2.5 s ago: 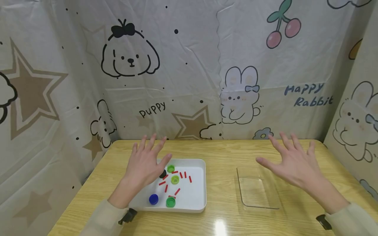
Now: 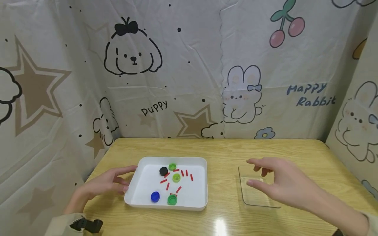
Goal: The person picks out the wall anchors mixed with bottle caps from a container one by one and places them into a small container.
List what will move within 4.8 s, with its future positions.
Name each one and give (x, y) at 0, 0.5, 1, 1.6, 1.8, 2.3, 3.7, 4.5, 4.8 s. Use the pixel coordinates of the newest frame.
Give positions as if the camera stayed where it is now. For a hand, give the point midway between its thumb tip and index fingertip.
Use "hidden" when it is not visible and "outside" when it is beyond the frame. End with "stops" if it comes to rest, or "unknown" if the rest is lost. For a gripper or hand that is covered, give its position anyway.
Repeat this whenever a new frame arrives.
right hand: (244, 170) (227, 168) (208, 169) (200, 166) (199, 165) (195, 171) (195, 179) stops

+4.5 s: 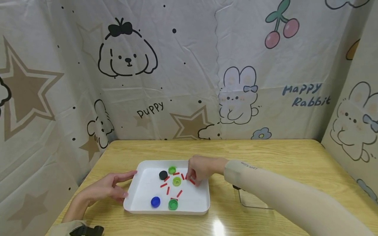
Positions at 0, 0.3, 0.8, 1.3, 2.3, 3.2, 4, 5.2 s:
red wall anchor: (193, 182) (192, 181) (191, 181) (192, 176) (219, 166) (244, 168) (254, 175) (251, 184)
right hand: (191, 181) (191, 181) (190, 180) (192, 175) (218, 167) (241, 169) (250, 176) (248, 183)

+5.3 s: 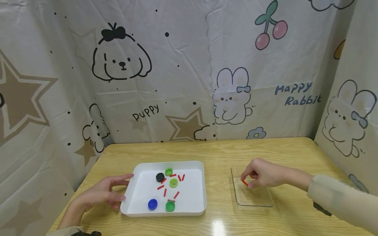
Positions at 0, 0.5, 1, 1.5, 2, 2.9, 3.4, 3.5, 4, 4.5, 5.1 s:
right hand: (242, 183) (242, 182) (241, 179) (230, 170) (214, 168) (194, 165) (188, 167) (187, 169) (183, 173) stops

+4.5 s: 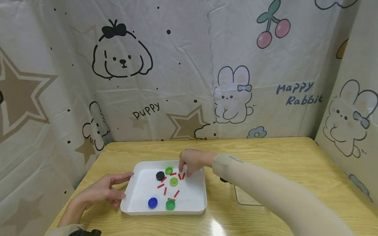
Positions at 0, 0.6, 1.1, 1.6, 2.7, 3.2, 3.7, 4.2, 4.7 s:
right hand: (183, 173) (184, 174) (184, 176) (185, 176) (189, 177) (190, 177) (190, 177) (189, 175) (190, 173)

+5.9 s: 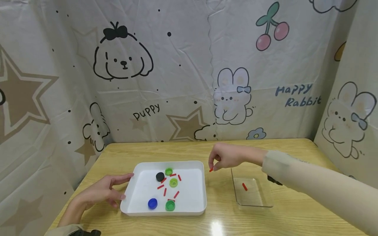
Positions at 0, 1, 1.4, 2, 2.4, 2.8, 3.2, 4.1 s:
red wall anchor: (211, 170) (244, 177) (250, 181) (251, 184) (251, 191) stops
right hand: (212, 169) (244, 176) (248, 180) (250, 183) (249, 183) (246, 178) (232, 175) (202, 172)

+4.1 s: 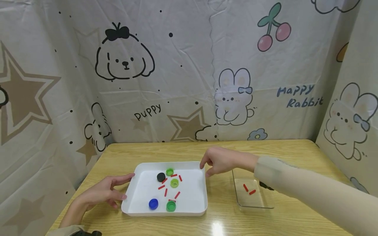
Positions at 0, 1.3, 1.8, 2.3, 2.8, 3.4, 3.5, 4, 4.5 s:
right hand: (203, 172) (185, 172) (182, 175) (180, 175) (180, 178) stops

